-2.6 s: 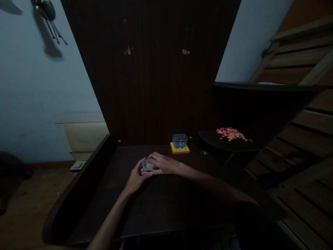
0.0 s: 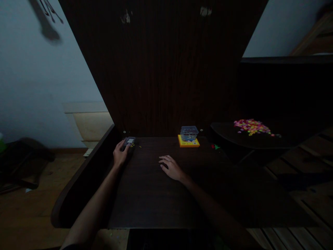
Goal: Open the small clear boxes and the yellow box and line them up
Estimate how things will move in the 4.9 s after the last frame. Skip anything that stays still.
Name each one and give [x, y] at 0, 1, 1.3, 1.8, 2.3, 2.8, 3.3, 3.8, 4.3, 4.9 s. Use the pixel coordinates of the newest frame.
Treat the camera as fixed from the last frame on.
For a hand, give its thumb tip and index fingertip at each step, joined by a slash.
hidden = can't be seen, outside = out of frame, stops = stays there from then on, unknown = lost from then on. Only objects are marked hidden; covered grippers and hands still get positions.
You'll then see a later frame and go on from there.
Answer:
small clear box with white label: [129, 142] [121, 142] stops
clear hinged plastic box: [189, 129] [189, 129] [189, 129] [189, 129] [189, 129] [188, 129] [184, 133] [162, 166] [158, 166] [155, 168]
left hand: [129, 145]/[126, 140] [119, 145]/[116, 145] [121, 146]/[116, 143] [130, 147]/[127, 144] [142, 146]/[141, 142] [139, 149]/[138, 141] [140, 151]/[137, 142] [162, 173]/[159, 158] [159, 175]/[156, 159] [159, 175]/[156, 160]
right hand: [161, 166]/[158, 164] [161, 166]/[158, 164] [161, 166]/[158, 164] [170, 157]/[166, 156] [191, 134]/[187, 127] [191, 135]/[186, 128] [186, 139]/[183, 131] [167, 172]/[160, 162] [162, 175]/[159, 165] [162, 172]/[159, 165]

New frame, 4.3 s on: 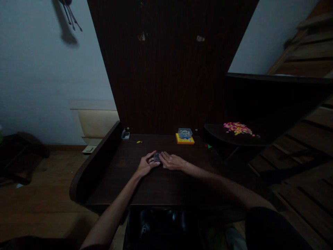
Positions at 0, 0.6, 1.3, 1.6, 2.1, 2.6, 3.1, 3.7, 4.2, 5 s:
clear hinged plastic box: [158, 158] [156, 159] [156, 159] [155, 159] [154, 159] [153, 158] [153, 157] [155, 158] [161, 153] [127, 141]
left hand: [159, 164]/[156, 151] [159, 164]/[156, 152] [159, 164]/[156, 152] [158, 164]/[155, 151] [158, 163]/[154, 151] [157, 164]/[154, 151] [158, 161]/[154, 152] [159, 162]/[156, 154] [157, 161]/[153, 148] [131, 150]/[124, 139]
right hand: [162, 165]/[159, 157] [161, 163]/[158, 158] [161, 161]/[157, 157] [159, 161]/[158, 160] [159, 161]/[158, 161] [155, 161]/[150, 157] [157, 162]/[153, 156] [157, 160]/[153, 159] [163, 145]/[159, 141] [142, 140]/[139, 138]

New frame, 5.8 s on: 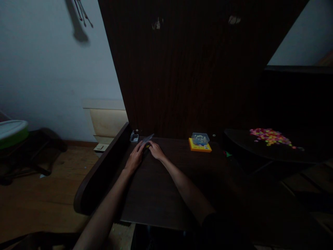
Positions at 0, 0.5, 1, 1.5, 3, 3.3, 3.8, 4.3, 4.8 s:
clear hinged plastic box: [146, 142] [147, 142] [145, 140] [145, 140] [133, 144] [131, 146] [130, 149] stops
left hand: [141, 152]/[146, 142] [141, 153]/[146, 143] [140, 152]/[144, 141] [141, 151]/[144, 139] [137, 152]/[130, 144] [136, 154]/[129, 149] [135, 155]/[127, 156] [141, 158]/[137, 153] [157, 151]/[151, 145]
right hand: [150, 147]/[144, 142] [149, 147]/[143, 142] [145, 150]/[143, 143] [145, 150]/[143, 143] [141, 156]/[139, 148] [142, 155]/[141, 150] [143, 156]/[140, 151] [166, 146]/[162, 143] [201, 140]/[197, 135]

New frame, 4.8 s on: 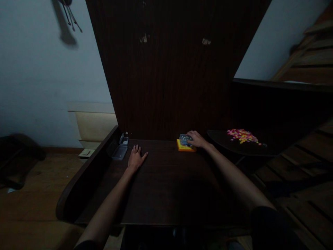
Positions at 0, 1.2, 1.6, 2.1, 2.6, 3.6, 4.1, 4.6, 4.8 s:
clear hinged plastic box: [186, 138] [151, 162] [147, 164] [150, 164] [146, 156] [139, 148] [135, 151] stops
bunch of cream beads: hidden [152, 164] [153, 166] [154, 168] [144, 157] [142, 151] [139, 152] [139, 155] [141, 156]
left hand: [147, 153]/[141, 148] [153, 169]/[148, 155] [149, 170]/[145, 158] [141, 173]/[142, 158] [137, 163]/[140, 151] [144, 160]/[133, 145] [143, 158]/[134, 148] stops
right hand: [187, 142]/[185, 136] [156, 169]/[150, 160] [152, 170]/[145, 162] [153, 159]/[148, 156] [148, 161]/[145, 163] unknown

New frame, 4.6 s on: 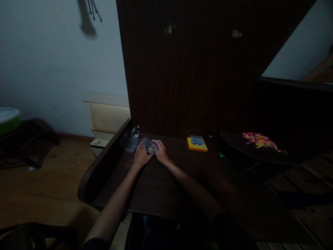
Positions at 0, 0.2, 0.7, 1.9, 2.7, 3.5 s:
clear hinged plastic box: [147, 145] [149, 144] [158, 136] [150, 133] stops
clear hinged plastic box: [197, 140] [197, 140] [197, 140] [194, 139] [194, 139] [155, 160]
bunch of blue beads: [197, 142] [197, 142] [197, 142] hidden [195, 140] [155, 161]
left hand: [153, 152]/[145, 141] [154, 152]/[146, 142] [158, 154]/[150, 143] [156, 153]/[155, 145] [149, 144]/[149, 143] [155, 165]/[152, 153]
right hand: [154, 145]/[151, 141] [156, 143]/[152, 141] [161, 136]/[160, 138] [193, 143]/[188, 138] [195, 144]/[192, 136] [158, 166]/[154, 158]

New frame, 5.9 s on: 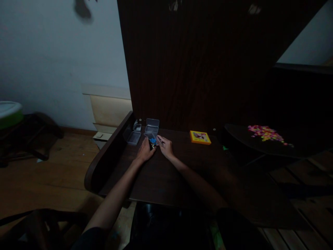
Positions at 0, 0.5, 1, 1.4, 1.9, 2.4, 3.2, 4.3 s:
clear hinged plastic box: [153, 140] [154, 139] [158, 138] [166, 129] [168, 131] [165, 129] stops
flat yellow box: [200, 138] [200, 138] [200, 138] [200, 138] [200, 138] [200, 138] [199, 137] [184, 158]
left hand: [154, 148]/[150, 136] [156, 147]/[149, 137] [158, 148]/[151, 137] [161, 151]/[153, 138] [164, 145]/[158, 138] [158, 143]/[158, 141] [160, 143]/[155, 132] [155, 154]/[153, 148]
right hand: [157, 140]/[155, 136] [158, 139]/[156, 135] [161, 139]/[159, 134] [169, 132]/[168, 129] [170, 130]/[170, 131] [169, 129]/[170, 129] [201, 144]/[197, 134] [189, 148]/[184, 143]

